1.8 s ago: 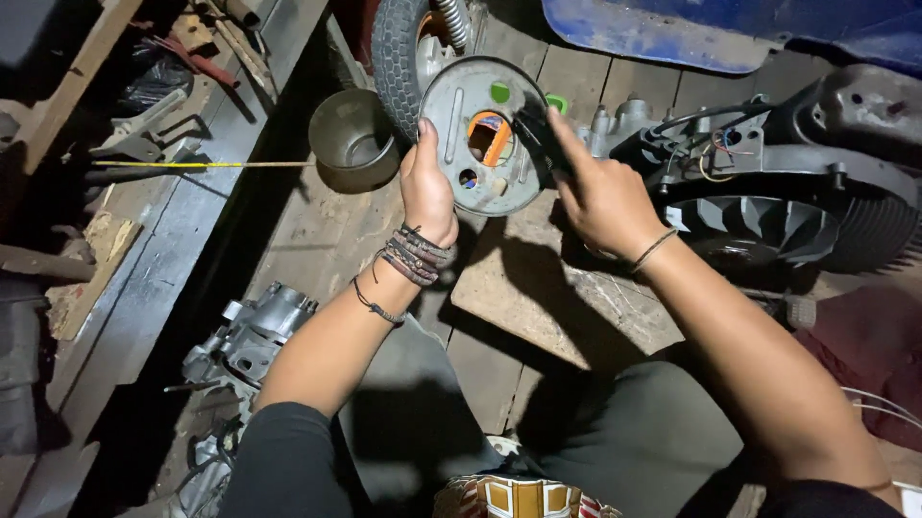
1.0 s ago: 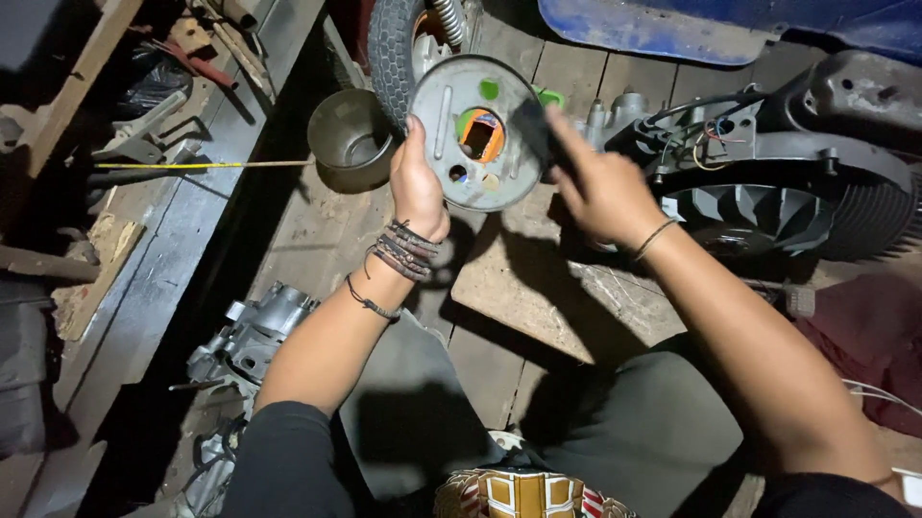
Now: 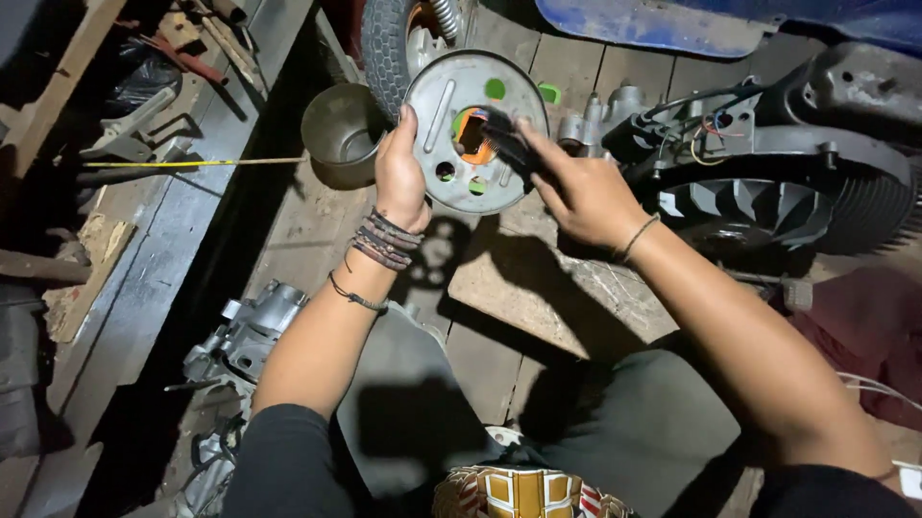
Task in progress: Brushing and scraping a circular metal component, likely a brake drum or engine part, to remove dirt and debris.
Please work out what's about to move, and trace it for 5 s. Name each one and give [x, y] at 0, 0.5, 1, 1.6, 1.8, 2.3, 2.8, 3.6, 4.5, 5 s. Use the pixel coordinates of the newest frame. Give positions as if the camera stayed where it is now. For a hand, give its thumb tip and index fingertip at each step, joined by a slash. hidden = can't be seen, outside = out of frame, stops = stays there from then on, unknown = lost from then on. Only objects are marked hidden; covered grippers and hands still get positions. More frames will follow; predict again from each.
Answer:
round gray metal plate with holes: [475, 132] [484, 147] [505, 176] [505, 170] [507, 176] [502, 166] [505, 174] [506, 172] [506, 192] [515, 193]
black hand brush: [516, 147] [576, 99] [530, 130] [480, 174] [508, 148] [477, 170] [519, 140] [481, 176] [569, 100] [592, 87]
left hand: [401, 114]/[432, 132] [406, 103]/[441, 129] [431, 96]/[494, 127] [395, 94]/[472, 117] [407, 100]/[480, 125] [402, 104]/[464, 111] [417, 95]/[490, 118] [414, 112]/[459, 121] [427, 113]/[481, 140] [434, 111]/[488, 134]
right hand: [539, 178]/[525, 118] [583, 139]/[584, 76] [548, 162]/[545, 124] [519, 201]/[500, 172] [532, 188]/[524, 155] [511, 200]/[498, 170] [537, 179]/[538, 157] [518, 205]/[511, 192] [584, 141]/[586, 124] [590, 128]/[587, 117]

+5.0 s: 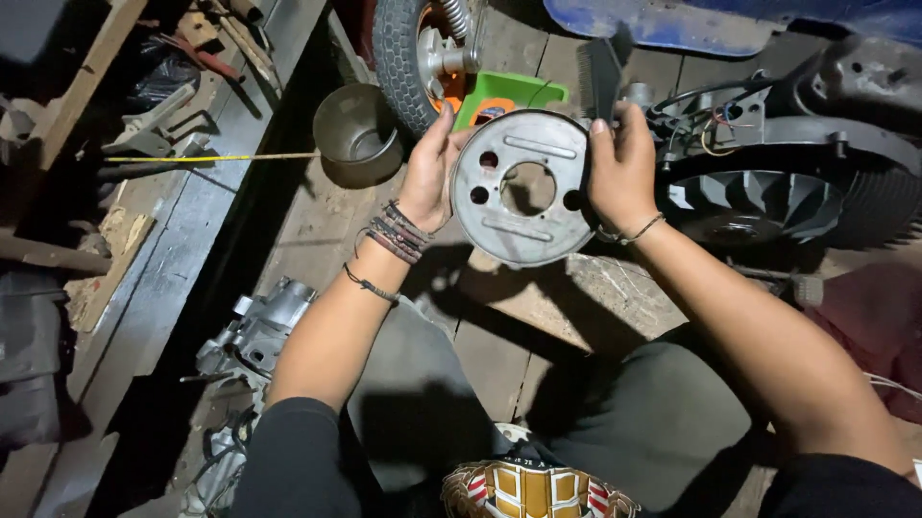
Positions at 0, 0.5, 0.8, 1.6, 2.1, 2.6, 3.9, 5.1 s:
round gray metal plate with holes: [524, 189] [524, 186] [512, 187] [498, 201] [499, 196] [512, 190] [514, 171] [518, 181]
black hand brush: [604, 83] [614, 70] [533, 136] [521, 154] [543, 130] [592, 85] [533, 145] [541, 145]
left hand: [446, 107]/[499, 130] [465, 126]/[496, 125] [455, 124]/[477, 124] [437, 105]/[481, 129] [426, 107]/[481, 130] [430, 105]/[500, 122] [442, 116]/[487, 141] [456, 104]/[505, 141]
right hand: [601, 125]/[598, 113] [609, 119]/[612, 105] [573, 162]/[574, 140] [558, 193]/[551, 160] [575, 160]/[574, 135] [589, 133]/[589, 116] [562, 178]/[562, 155] [571, 178]/[564, 152]

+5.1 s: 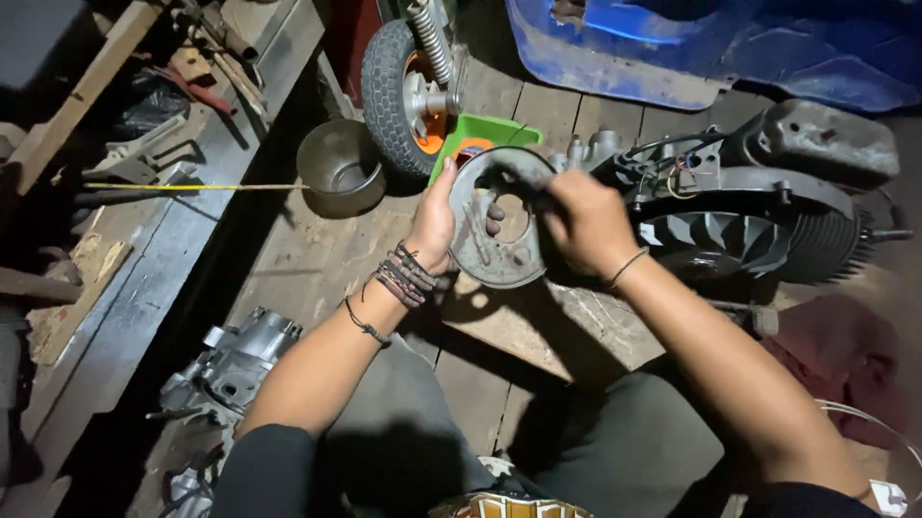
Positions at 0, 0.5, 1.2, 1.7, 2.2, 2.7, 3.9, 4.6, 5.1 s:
round gray metal plate with holes: [503, 217] [508, 217] [477, 175] [477, 179] [490, 199] [476, 183] [478, 186] [487, 214] [483, 224]
black hand brush: [523, 186] [578, 137] [555, 152] [552, 154] [540, 159] [532, 158] [529, 161] [520, 174] [508, 179]
left hand: [447, 147]/[491, 181] [438, 149]/[483, 159] [397, 147]/[445, 163] [397, 145]/[440, 164] [419, 154]/[460, 176] [402, 148]/[433, 157] [395, 144]/[439, 163] [423, 159]/[457, 183] [429, 160]/[455, 191]
right hand: [550, 215]/[544, 192] [579, 174]/[580, 160] [573, 187]/[570, 167] [573, 194]/[566, 163] [565, 185]/[558, 163] [561, 186]/[554, 162] [564, 193]/[553, 162] [557, 200]/[544, 173] [547, 206]/[531, 175]

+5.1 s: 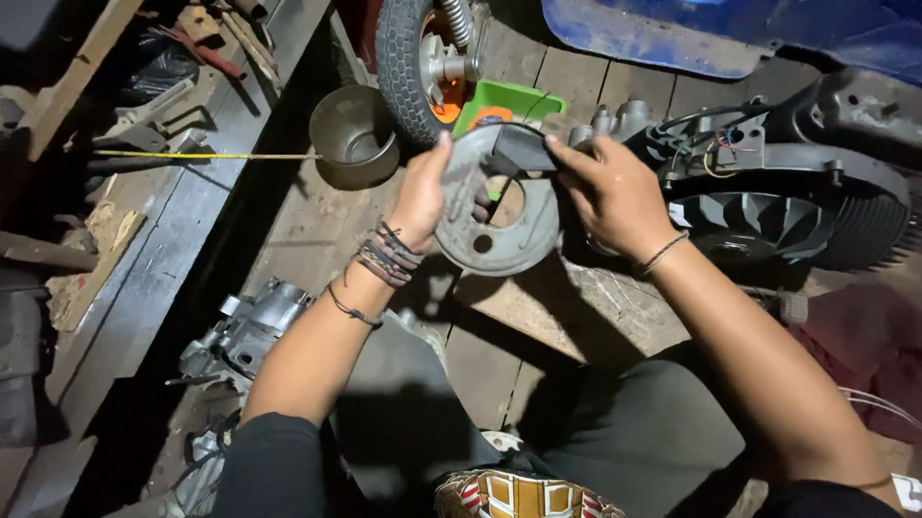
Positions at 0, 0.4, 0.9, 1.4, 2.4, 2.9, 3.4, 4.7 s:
round gray metal plate with holes: [498, 200] [494, 195] [504, 208] [463, 171] [486, 144] [443, 143] [455, 139] [449, 129]
black hand brush: [527, 151] [533, 154] [523, 159] [519, 141] [575, 62] [523, 140] [534, 153] [526, 166]
left hand: [441, 130]/[470, 163] [432, 126]/[465, 161] [465, 137]/[482, 173] [417, 115]/[454, 121] [410, 129]/[451, 114] [388, 122]/[413, 121] [394, 122]/[420, 116] [420, 118]/[422, 94]
right hand: [568, 181]/[552, 147] [579, 181]/[561, 144] [569, 181]/[549, 144] [549, 175]/[537, 134] [567, 114]/[571, 86] [548, 169]/[539, 125] [555, 193]/[547, 143] [539, 202]/[541, 136]

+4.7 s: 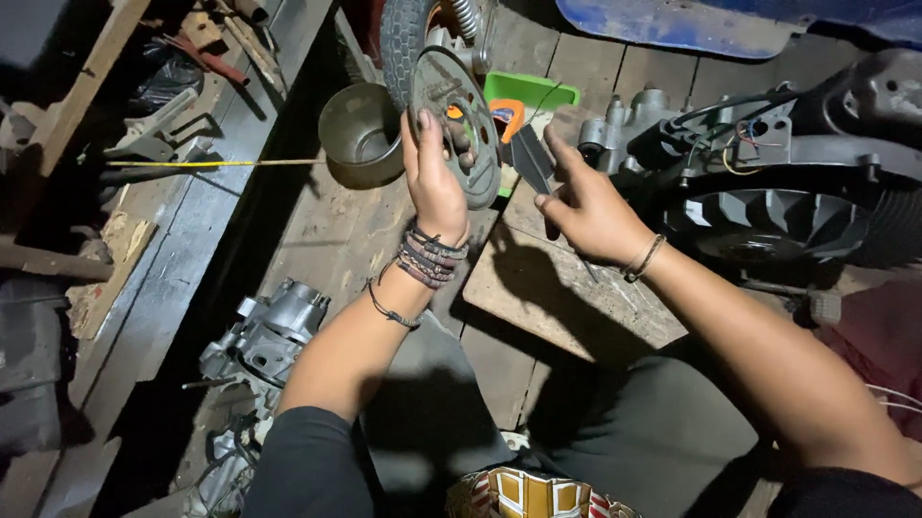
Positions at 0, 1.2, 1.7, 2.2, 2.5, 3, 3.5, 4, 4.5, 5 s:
round gray metal plate with holes: [455, 127] [512, 174] [495, 170] [506, 184] [479, 159] [496, 175] [501, 190] [511, 209] [506, 215] [506, 216]
black hand brush: [534, 163] [556, 150] [542, 157] [549, 155] [538, 169] [555, 139] [538, 149] [539, 157] [538, 168] [537, 166]
left hand: [425, 117]/[427, 91] [462, 126]/[491, 148] [437, 120]/[472, 137] [456, 119]/[487, 163] [422, 103]/[454, 135] [447, 110]/[471, 145] [459, 113]/[487, 145] [451, 107]/[507, 157] [443, 116]/[503, 163] [460, 116]/[504, 157]
right hand: [548, 199]/[550, 131] [561, 186]/[560, 112] [560, 202]/[544, 132] [563, 199]/[549, 129] [566, 214]/[541, 150] [596, 193]/[565, 132] [596, 174]/[548, 125] [577, 172]/[564, 139] [584, 164]/[563, 145] [593, 159]/[565, 145]

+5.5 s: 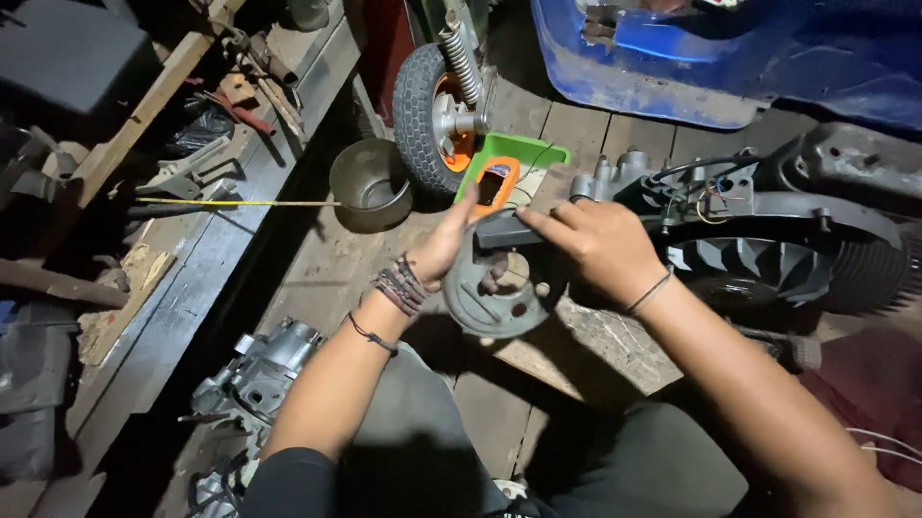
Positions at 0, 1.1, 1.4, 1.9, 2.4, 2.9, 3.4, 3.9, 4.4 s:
round gray metal plate with holes: [504, 273] [502, 255] [503, 259] [484, 236] [503, 248] [468, 213] [498, 180] [475, 164] [460, 164]
black hand brush: [507, 233] [538, 221] [531, 216] [542, 203] [525, 208] [535, 192] [589, 161] [566, 163] [544, 204]
left hand: [470, 184]/[515, 226] [468, 170]/[511, 209] [478, 200]/[489, 195] [431, 174]/[477, 204] [480, 196]/[498, 212] [405, 183]/[446, 179] [412, 174]/[438, 165] [389, 141]/[437, 145] [378, 155]/[419, 153]
right hand: [551, 227]/[531, 214] [577, 241]/[557, 210] [574, 242]/[551, 211] [587, 229]/[564, 202] [563, 232]/[544, 206] [578, 229]/[559, 199] [565, 191]/[576, 172] [580, 192]/[577, 169] [560, 229]/[540, 192]

